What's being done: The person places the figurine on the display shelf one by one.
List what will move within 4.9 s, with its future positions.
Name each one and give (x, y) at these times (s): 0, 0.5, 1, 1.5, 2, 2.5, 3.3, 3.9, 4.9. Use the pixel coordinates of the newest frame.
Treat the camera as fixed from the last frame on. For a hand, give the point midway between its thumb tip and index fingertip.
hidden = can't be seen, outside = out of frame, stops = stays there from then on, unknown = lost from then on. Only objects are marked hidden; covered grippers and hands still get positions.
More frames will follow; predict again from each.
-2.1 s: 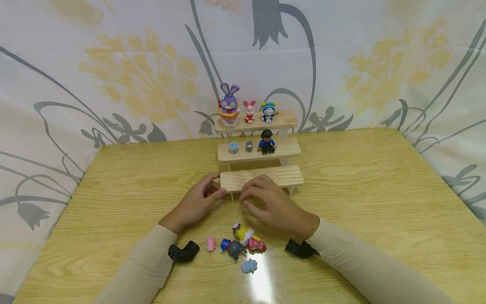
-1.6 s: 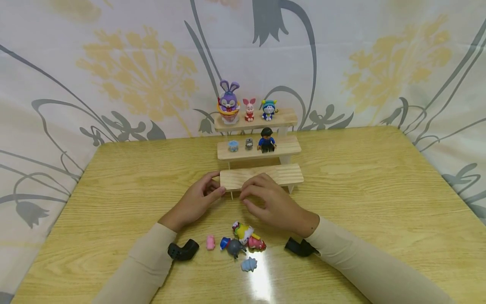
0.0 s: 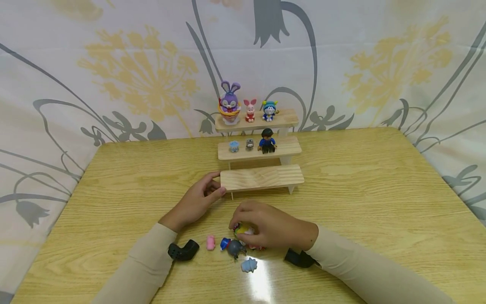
pink bear ice-cream figurine: (247, 233) (250, 235) (256, 235) (253, 228) (251, 208) (256, 185) (248, 164) stops
right hand: (236, 233) (241, 242) (247, 241) (245, 230) (246, 210) (249, 184) (240, 161) (240, 166) (243, 162)

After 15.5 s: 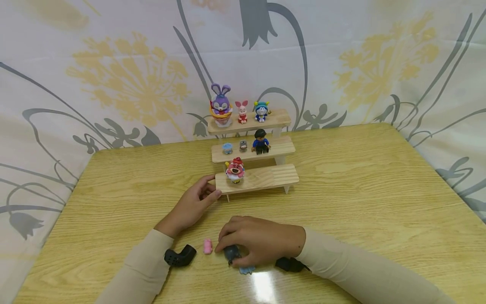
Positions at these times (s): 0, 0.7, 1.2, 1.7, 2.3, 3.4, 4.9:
dark gray and blue figurine: (232, 253) (233, 249) (233, 247) (231, 243) (234, 224) (252, 183) (261, 171)
right hand: (226, 257) (227, 249) (228, 248) (227, 245) (228, 223) (249, 175) (257, 170)

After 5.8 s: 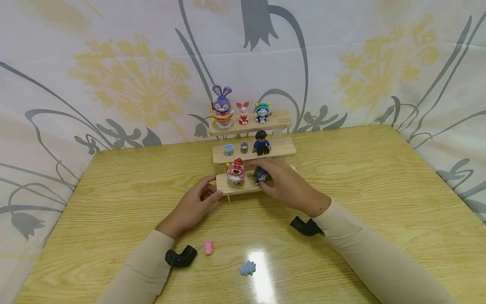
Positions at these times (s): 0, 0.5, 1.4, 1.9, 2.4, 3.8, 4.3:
right hand: (255, 173) (253, 173) (252, 174) (251, 174) (252, 173) (240, 232) (245, 270)

